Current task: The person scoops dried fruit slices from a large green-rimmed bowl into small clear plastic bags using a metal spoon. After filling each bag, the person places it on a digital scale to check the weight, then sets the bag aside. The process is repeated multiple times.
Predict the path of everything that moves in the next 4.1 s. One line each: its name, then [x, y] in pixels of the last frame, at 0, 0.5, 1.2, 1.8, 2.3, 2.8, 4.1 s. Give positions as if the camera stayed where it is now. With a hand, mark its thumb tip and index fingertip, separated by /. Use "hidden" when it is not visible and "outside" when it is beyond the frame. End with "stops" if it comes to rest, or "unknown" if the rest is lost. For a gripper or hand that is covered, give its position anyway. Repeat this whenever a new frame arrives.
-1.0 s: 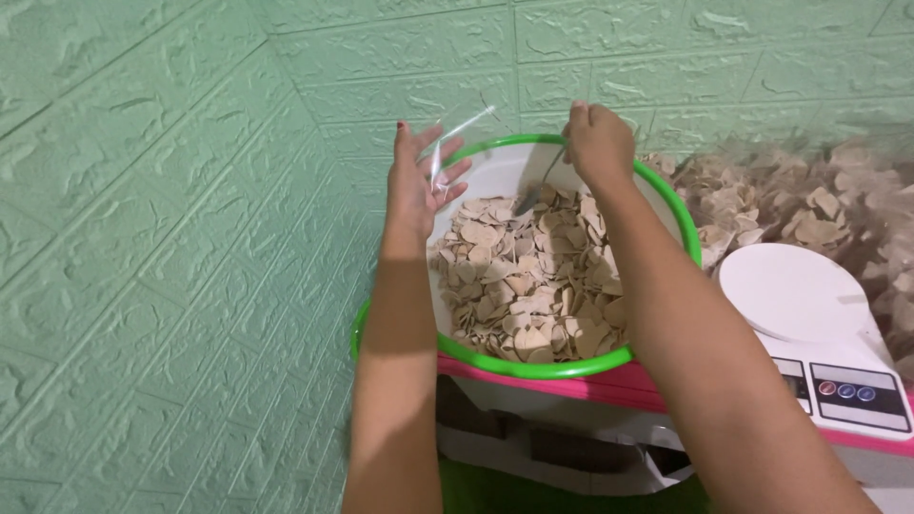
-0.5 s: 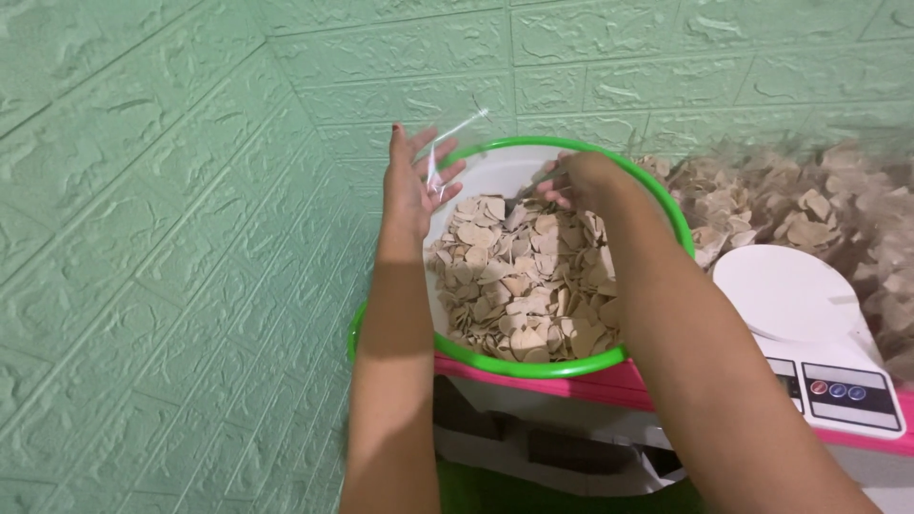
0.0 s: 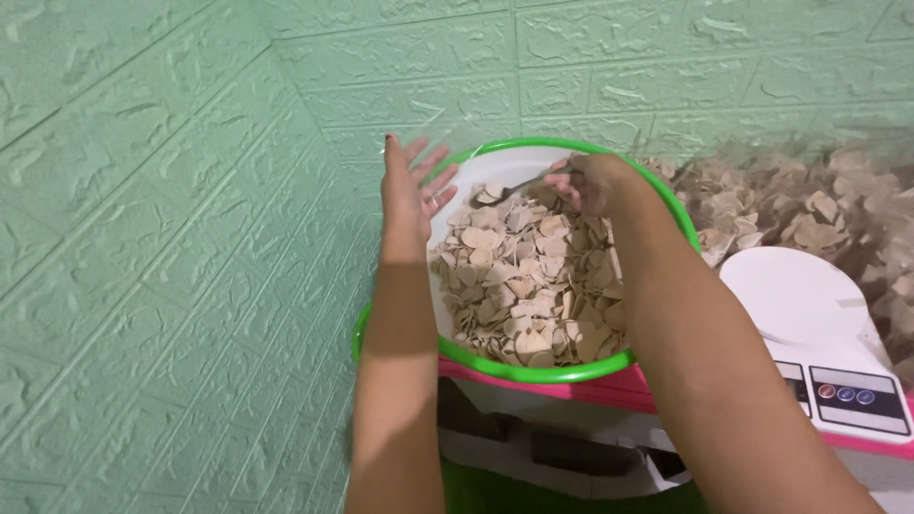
metal spoon: [531, 181] [537, 184] [531, 186] [560, 173] [535, 196] [536, 193] [528, 187]
right hand: [571, 158]/[553, 168] [584, 142]/[566, 157] [551, 154]/[539, 171] [584, 94]/[576, 141] [549, 139]/[551, 166] [550, 145]/[551, 170] [565, 162]/[550, 173]

